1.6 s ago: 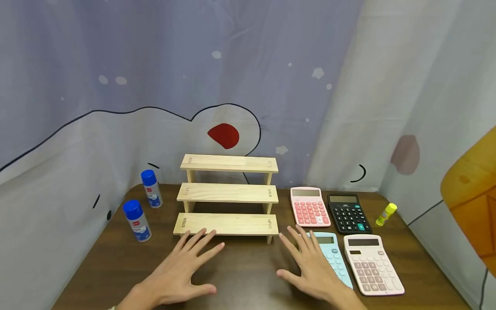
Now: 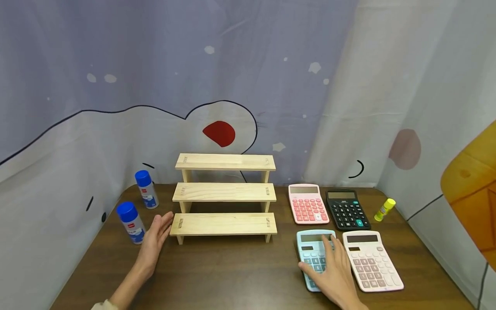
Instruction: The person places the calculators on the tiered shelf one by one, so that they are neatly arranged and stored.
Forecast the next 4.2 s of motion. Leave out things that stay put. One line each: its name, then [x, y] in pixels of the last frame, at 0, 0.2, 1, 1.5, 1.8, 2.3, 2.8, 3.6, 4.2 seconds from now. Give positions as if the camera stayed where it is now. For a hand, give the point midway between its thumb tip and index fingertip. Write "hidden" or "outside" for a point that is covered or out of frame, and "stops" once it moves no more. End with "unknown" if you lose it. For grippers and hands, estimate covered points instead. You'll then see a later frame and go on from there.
light blue calculator: [321, 259] [321, 259] [321, 258] [320, 257] [317, 254] [313, 246] [308, 227] [303, 186] [290, 164]
left hand: [166, 211] [165, 212] [174, 215] [175, 216] [187, 227] stops
right hand: [309, 246] [308, 248] [305, 249] [305, 249] [303, 246] [299, 238] [296, 219] [292, 179] [276, 158]

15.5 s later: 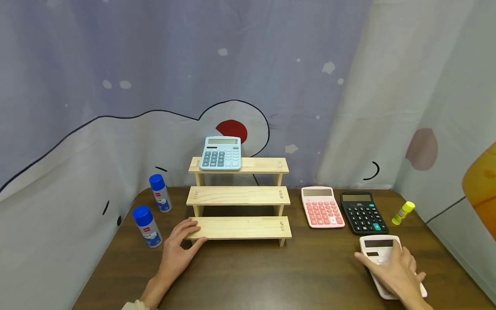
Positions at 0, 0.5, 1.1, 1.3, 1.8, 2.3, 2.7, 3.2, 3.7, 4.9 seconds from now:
pinkish-white calculator: [391, 266] [390, 265] [386, 262] [384, 261] [370, 254] [343, 242] [320, 235] [306, 228] [291, 192] [266, 136]
right hand: [372, 245] [370, 249] [368, 246] [365, 244] [354, 239] [329, 229] [307, 224] [295, 217] [283, 182] [258, 128]

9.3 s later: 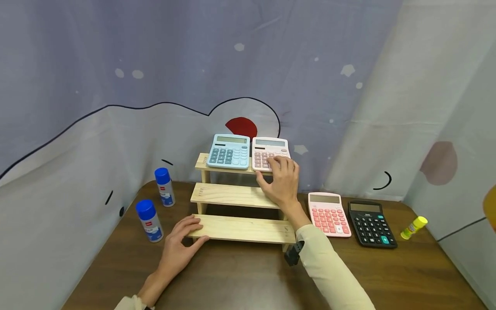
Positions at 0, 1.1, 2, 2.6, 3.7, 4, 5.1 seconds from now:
right hand: [260, 165] [263, 167] [265, 165] [304, 172] [353, 202] unknown

